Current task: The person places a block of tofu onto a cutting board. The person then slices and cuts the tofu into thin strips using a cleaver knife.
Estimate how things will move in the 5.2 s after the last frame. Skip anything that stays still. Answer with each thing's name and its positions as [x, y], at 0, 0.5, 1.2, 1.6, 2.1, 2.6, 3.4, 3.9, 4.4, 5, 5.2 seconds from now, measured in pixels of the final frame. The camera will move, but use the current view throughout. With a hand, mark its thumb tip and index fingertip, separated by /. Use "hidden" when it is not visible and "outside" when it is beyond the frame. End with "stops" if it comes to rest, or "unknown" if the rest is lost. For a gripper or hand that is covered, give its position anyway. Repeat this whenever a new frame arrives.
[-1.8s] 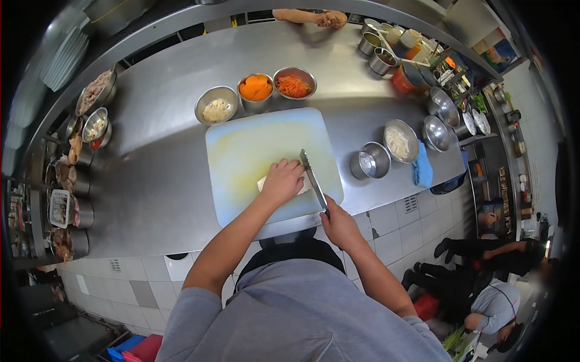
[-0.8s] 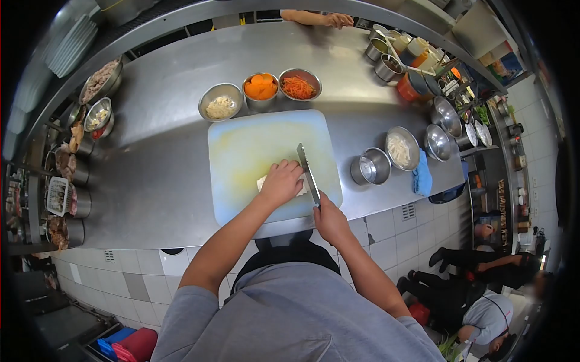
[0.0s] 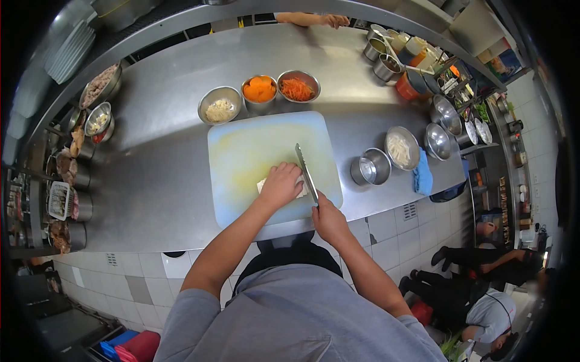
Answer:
white tofu: [283, 187] [282, 188] [285, 187] [284, 188] [283, 188] [285, 187] [286, 187] [287, 187] [290, 187] [294, 186] [296, 186]

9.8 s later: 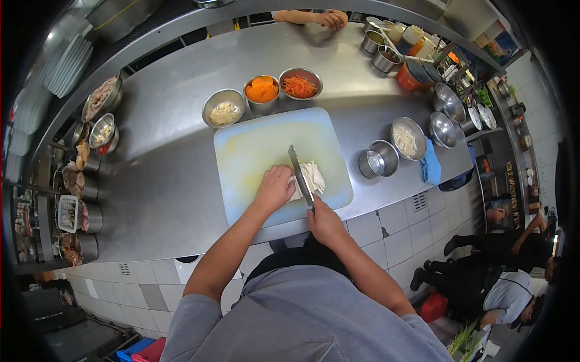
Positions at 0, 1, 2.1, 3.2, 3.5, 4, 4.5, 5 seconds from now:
steel cleaver: [301, 176] [298, 175] [295, 178] [293, 179] [296, 178] [292, 182] stops

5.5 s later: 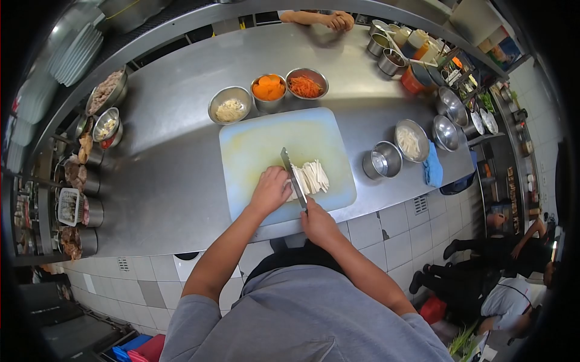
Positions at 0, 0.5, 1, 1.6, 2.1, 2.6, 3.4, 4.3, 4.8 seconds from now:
left hand: [288, 186]/[286, 177] [284, 186]/[283, 179] [284, 187]/[284, 179] [282, 187]/[281, 179] [282, 188]/[281, 180] [282, 189]/[279, 180] [282, 190]/[281, 180] [282, 197]/[279, 185] [282, 197]/[278, 186]
right hand: [303, 212]/[308, 197] [306, 214]/[310, 199] [302, 217]/[305, 202] [304, 216]/[308, 200] [301, 219]/[304, 203] [301, 214]/[306, 199] [300, 219]/[305, 205] [298, 218]/[306, 213] [295, 215]/[303, 210]

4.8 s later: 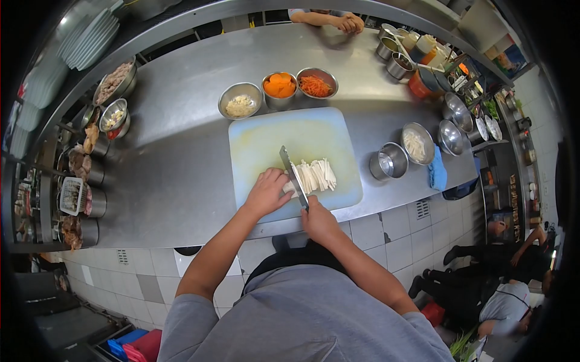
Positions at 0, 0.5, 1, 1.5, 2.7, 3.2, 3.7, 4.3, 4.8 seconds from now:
left hand: [290, 193]/[286, 182] [289, 196]/[286, 182] [289, 196]/[285, 184] [286, 195]/[284, 184] [282, 196]/[281, 187] [282, 195]/[281, 186] [281, 194]/[280, 185] [280, 193]/[278, 186] [261, 202]/[260, 198]
right hand: [302, 211]/[310, 206] [304, 215]/[313, 211] [302, 210]/[310, 206] [302, 214]/[311, 210] [301, 211]/[309, 206] [299, 215]/[306, 210] [299, 216]/[306, 210] [307, 217]/[310, 203] [311, 220]/[311, 204]

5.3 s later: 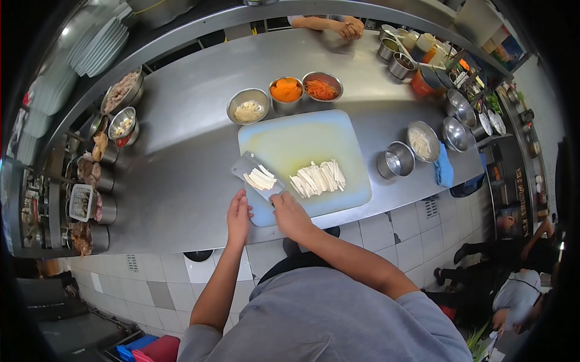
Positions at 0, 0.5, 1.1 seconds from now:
steel cleaver: [257, 177] [255, 175] [285, 163]
left hand: [241, 198]/[243, 190] [247, 198]/[247, 189] [266, 181]/[265, 163]
right hand: [275, 212]/[274, 201] [275, 213]/[273, 198] [309, 199]/[307, 183]

